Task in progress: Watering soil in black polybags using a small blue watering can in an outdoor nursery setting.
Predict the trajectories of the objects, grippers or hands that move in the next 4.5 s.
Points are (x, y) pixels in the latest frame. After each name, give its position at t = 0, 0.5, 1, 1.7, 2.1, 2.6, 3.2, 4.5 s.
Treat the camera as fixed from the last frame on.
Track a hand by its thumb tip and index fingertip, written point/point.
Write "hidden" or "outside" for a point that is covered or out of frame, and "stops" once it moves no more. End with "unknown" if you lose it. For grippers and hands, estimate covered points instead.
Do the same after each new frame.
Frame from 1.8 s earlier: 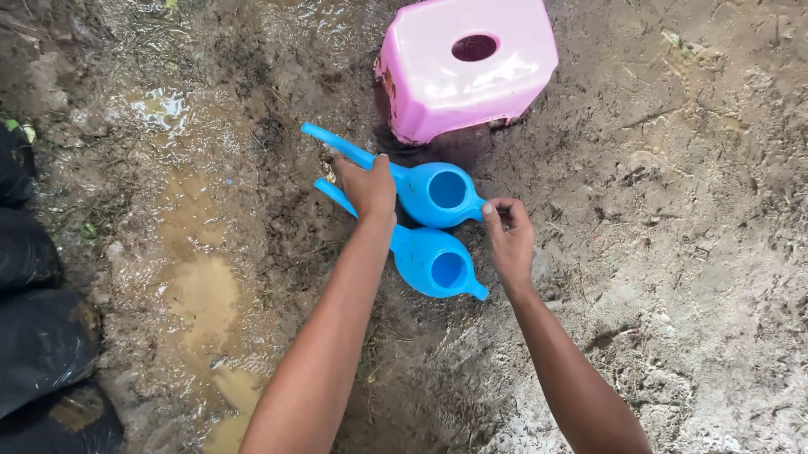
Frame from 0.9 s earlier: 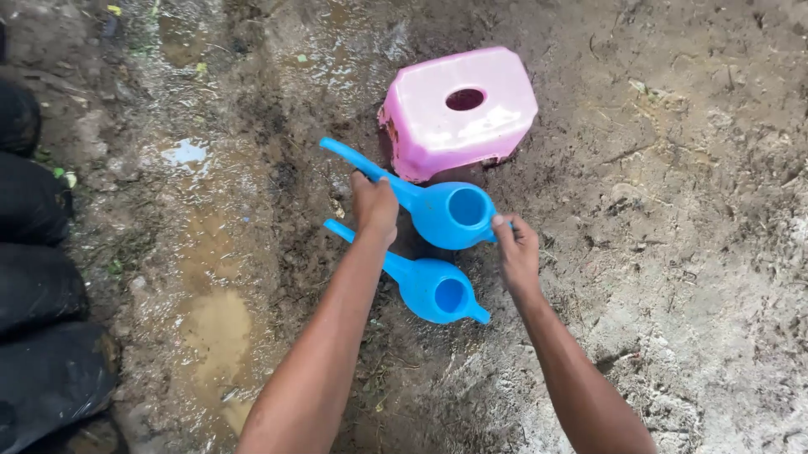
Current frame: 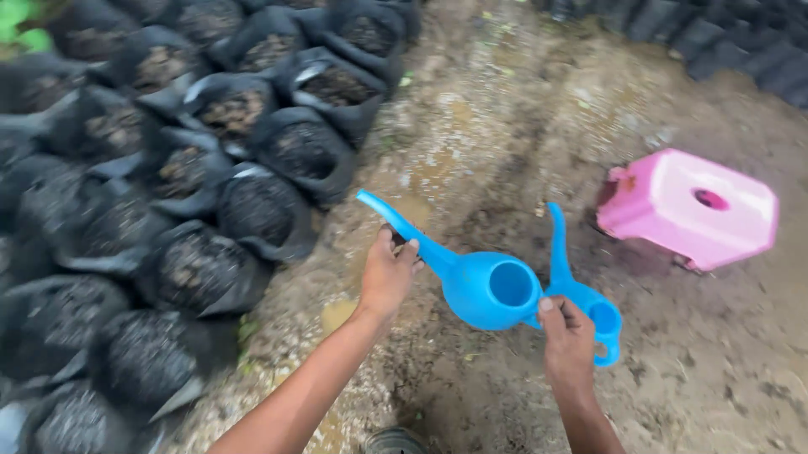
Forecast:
small blue watering can: (480, 288) (350, 334) (247, 374) outside outside outside outside (111, 323)
left hand: (415, 239)/(413, 225) (265, 309)/(271, 303) (148, 389)/(144, 356) outside outside outside outside (5, 304)/(16, 287)
right hand: (545, 301)/(545, 325) (410, 338)/(426, 356) (316, 370)/(344, 378) (188, 448)/outside outside outside outside (174, 320)/(209, 338)

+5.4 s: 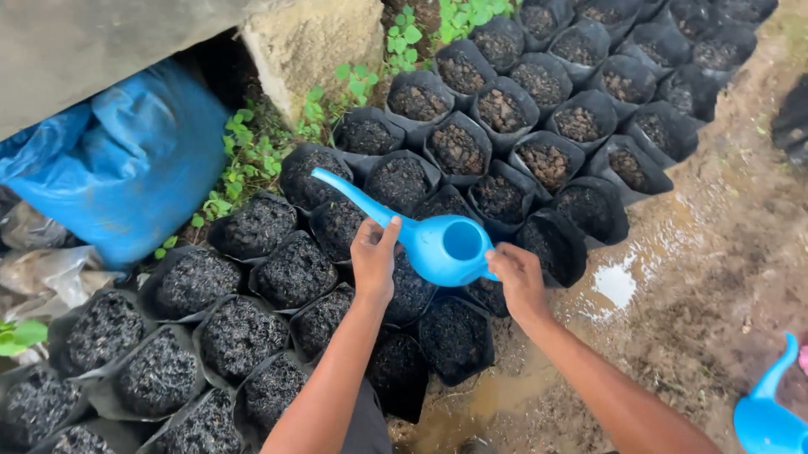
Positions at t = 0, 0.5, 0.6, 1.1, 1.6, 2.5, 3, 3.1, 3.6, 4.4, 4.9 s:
small blue watering can: (439, 247) (420, 226) (418, 225) (410, 225) (416, 221) (422, 215) (417, 206) (414, 207) (405, 215) (428, 229) (431, 221)
left hand: (395, 224)/(392, 223) (390, 208)/(375, 206) (390, 210)/(374, 206) (381, 207)/(364, 208) (388, 204)/(371, 204) (394, 201)/(376, 196) (388, 197)/(371, 189) (385, 197)/(367, 190) (368, 200)/(356, 201) (386, 202)/(374, 210) (390, 197)/(381, 200)
right hand: (487, 251)/(496, 278) (457, 225)/(469, 246) (456, 223)/(465, 245) (443, 226)/(452, 245) (450, 221)/(457, 240) (453, 212)/(459, 235) (448, 202)/(454, 225) (443, 201)/(450, 224) (435, 208)/(441, 230) (461, 224)/(468, 248) (466, 215)/(470, 238)

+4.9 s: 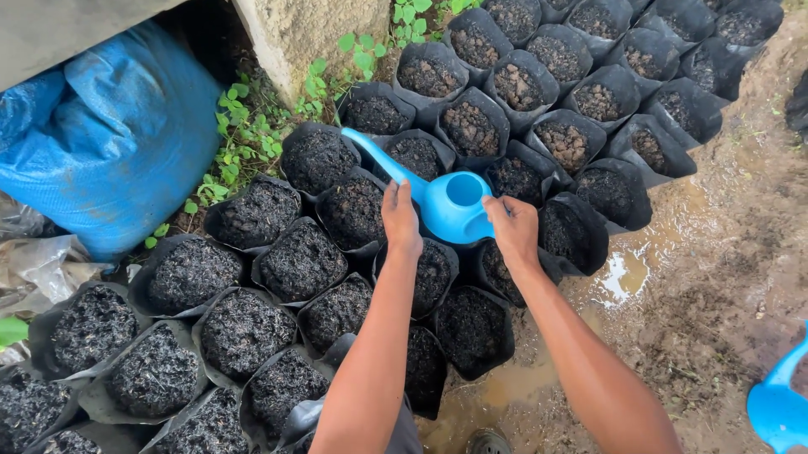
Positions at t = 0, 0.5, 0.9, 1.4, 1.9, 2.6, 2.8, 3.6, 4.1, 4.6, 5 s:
small blue watering can: (449, 206) (431, 187) (420, 200) (445, 213) (454, 204) (487, 231) (493, 237) (492, 227) (484, 220) (467, 222) (461, 233)
left hand: (405, 180)/(393, 183) (386, 171)/(379, 169) (361, 170)/(361, 183) (389, 178)/(388, 189) (410, 179)/(388, 177) (444, 205)/(422, 201) (446, 213)/(427, 210) (445, 203)/(430, 204) (436, 196)/(427, 198) (417, 201)/(406, 204) (411, 211)/(403, 214)
right hand: (488, 200)/(493, 224) (467, 179)/(472, 203) (456, 190)/(461, 214) (479, 205)/(487, 230) (498, 199)/(507, 227) (534, 232)/(544, 255) (537, 237)/(545, 260) (529, 218)/(549, 247) (517, 208)/(535, 238) (502, 208)/(518, 239) (497, 217)/(515, 248)

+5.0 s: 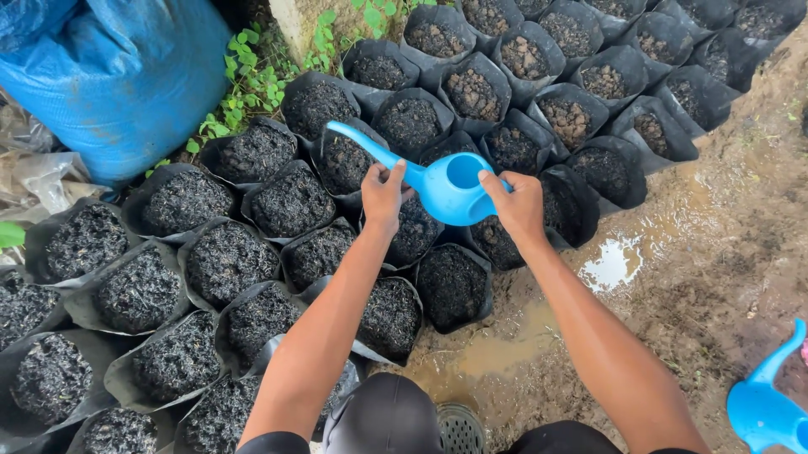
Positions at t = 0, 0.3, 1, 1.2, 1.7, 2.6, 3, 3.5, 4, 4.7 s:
small blue watering can: (449, 188) (456, 198) (482, 207) (485, 204) (478, 190) (459, 178) (458, 190) (472, 193) (469, 192) (469, 203)
left hand: (402, 162)/(396, 168) (407, 174)/(402, 179) (436, 179)/(431, 183) (439, 175)/(433, 179) (436, 160)/(426, 165) (413, 150)/(408, 157) (410, 162)/(406, 167) (425, 165)/(417, 169) (422, 163)/(414, 166) (422, 175)/(416, 177)
right hand: (486, 172)/(501, 205) (491, 183)/(506, 216) (517, 198)/(530, 229) (520, 195)/(532, 227) (512, 181)/(521, 208) (494, 165)/(505, 196) (492, 175)/(504, 207) (505, 183)/(518, 214) (503, 180)/(517, 212) (504, 190)/(519, 223)

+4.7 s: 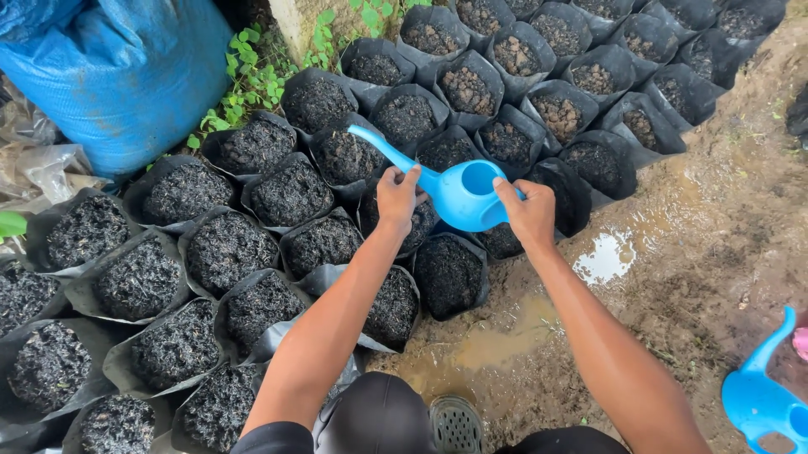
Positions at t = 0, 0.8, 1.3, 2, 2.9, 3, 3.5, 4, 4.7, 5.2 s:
small blue watering can: (465, 194) (467, 197) (459, 197) (450, 184) (468, 185) (469, 186) (482, 189) (507, 222) (520, 250) (519, 250)
left hand: (418, 167)/(413, 171) (419, 172)/(414, 175) (411, 172)/(407, 177) (403, 159)/(397, 162) (424, 158)/(415, 162) (425, 159)/(418, 162) (437, 159)/(429, 160) (454, 197)/(439, 196) (470, 223)/(451, 220) (473, 221)/(457, 219)
right hand: (498, 181)/(513, 213) (500, 184)/(515, 216) (492, 182)/(506, 214) (482, 169)/(496, 202) (501, 173)/(513, 204) (504, 176)/(513, 206) (530, 179)/(535, 214) (549, 209)/(559, 246) (554, 243)/(569, 277) (553, 245)/(567, 277)

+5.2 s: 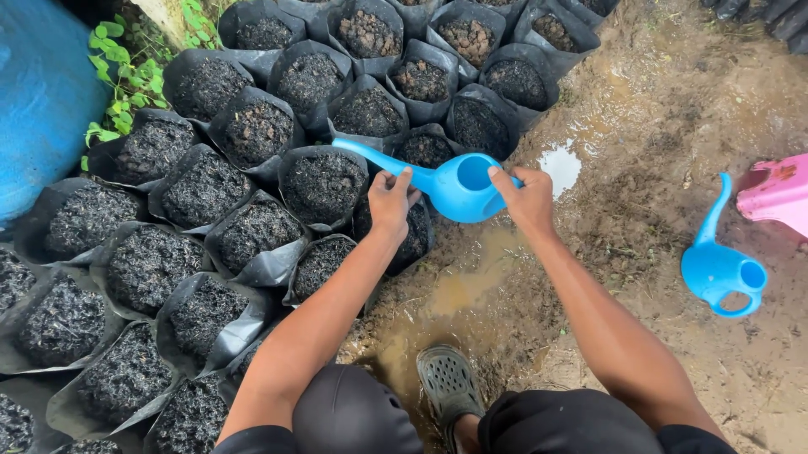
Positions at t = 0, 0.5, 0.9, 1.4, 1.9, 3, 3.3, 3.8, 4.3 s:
small blue watering can: (461, 187) (452, 183) (445, 183) (435, 185) (439, 193) (456, 202) (458, 208) (459, 215) (450, 220)
left hand: (408, 170)/(395, 174) (399, 166)/(394, 171) (389, 168)/(387, 174) (380, 174)/(378, 179) (381, 182)/(380, 187) (402, 188)/(399, 194) (403, 195)/(399, 202) (403, 204)/(397, 205) (394, 211)/(379, 210)
right hand: (491, 172)/(511, 200) (484, 165)/(499, 195) (474, 162)/(494, 195) (465, 166)/(488, 195) (467, 172)/(491, 202) (490, 186)/(511, 214) (491, 191)/(514, 219) (491, 200)/(515, 228) (482, 205)/(506, 234)

